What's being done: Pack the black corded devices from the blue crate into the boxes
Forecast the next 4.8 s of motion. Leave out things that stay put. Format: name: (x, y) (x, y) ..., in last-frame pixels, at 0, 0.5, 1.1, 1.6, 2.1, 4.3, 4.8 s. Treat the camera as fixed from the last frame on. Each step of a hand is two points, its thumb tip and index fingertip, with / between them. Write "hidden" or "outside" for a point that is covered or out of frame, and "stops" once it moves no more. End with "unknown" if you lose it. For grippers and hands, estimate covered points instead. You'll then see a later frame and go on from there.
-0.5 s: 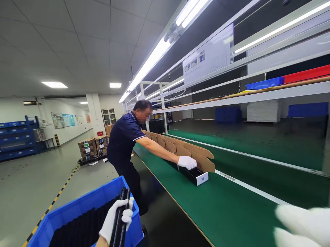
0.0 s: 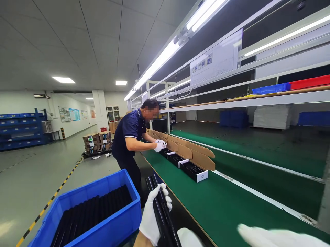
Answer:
bunch of black cylindrical sticks: (162, 211) (175, 219) (189, 224) (193, 212) (196, 204) (201, 206) (221, 210)
black stick with orange end: hidden hidden (205, 240) outside outside stops
left hand: (160, 185)/(162, 184) (170, 191)/(170, 187) (184, 196)/(185, 193) unknown

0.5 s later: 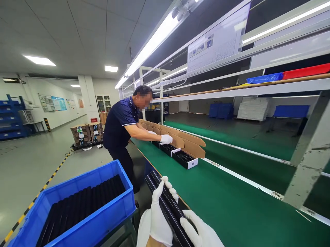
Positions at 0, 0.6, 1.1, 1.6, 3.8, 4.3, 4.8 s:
bunch of black cylindrical sticks: (168, 206) (182, 210) (185, 197) (187, 189) (192, 191) (212, 194) (177, 175)
black stick with orange end: hidden (196, 224) outside outside stops
left hand: (164, 180)/(164, 176) (177, 184)/(178, 181) unknown
right hand: (181, 215)/(175, 213) (195, 225)/(196, 236) (326, 138)/outside (320, 136)/(324, 131) (225, 231)/(219, 229) (226, 222)/(223, 221) (266, 205)/(268, 218)

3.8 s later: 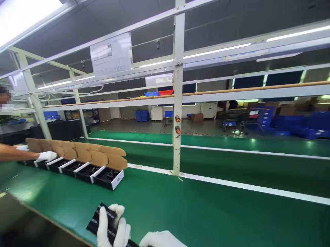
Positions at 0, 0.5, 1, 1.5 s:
bunch of black cylindrical sticks: (109, 228) (124, 224) (74, 232) (103, 231)
black stick with orange end: hidden hidden (170, 212) (180, 138)
right hand: outside (140, 246)/(139, 246) (163, 198)/(165, 207) (181, 128)/(175, 135)

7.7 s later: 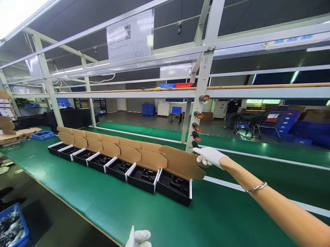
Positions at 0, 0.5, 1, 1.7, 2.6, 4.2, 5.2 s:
black box with open cardboard lid: (177, 181) (177, 181) (180, 184) (179, 186) (182, 186) (209, 207) (209, 207)
black box with open cardboard lid: (145, 173) (145, 173) (146, 173) (147, 173) (167, 189) stops
black box with open cardboard lid: (121, 165) (121, 165) (121, 165) (121, 165) (123, 165) (138, 177) (138, 177)
right hand: (190, 148)/(196, 156) (192, 151)/(199, 154) (196, 152)/(200, 156) (193, 130)/(203, 131) (187, 200)/(186, 206) unknown

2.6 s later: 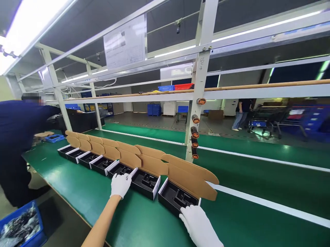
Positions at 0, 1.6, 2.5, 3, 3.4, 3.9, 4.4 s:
black box with open cardboard lid: (180, 194) (209, 219) stops
black box with open cardboard lid: (123, 169) (137, 182) stops
black corded device: hidden hidden hidden hidden (158, 245) outside outside
small round black and orange cap: hidden hidden hidden hidden (198, 155) outside outside
left hand: (133, 178)/(129, 176) outside/(186, 244) unknown

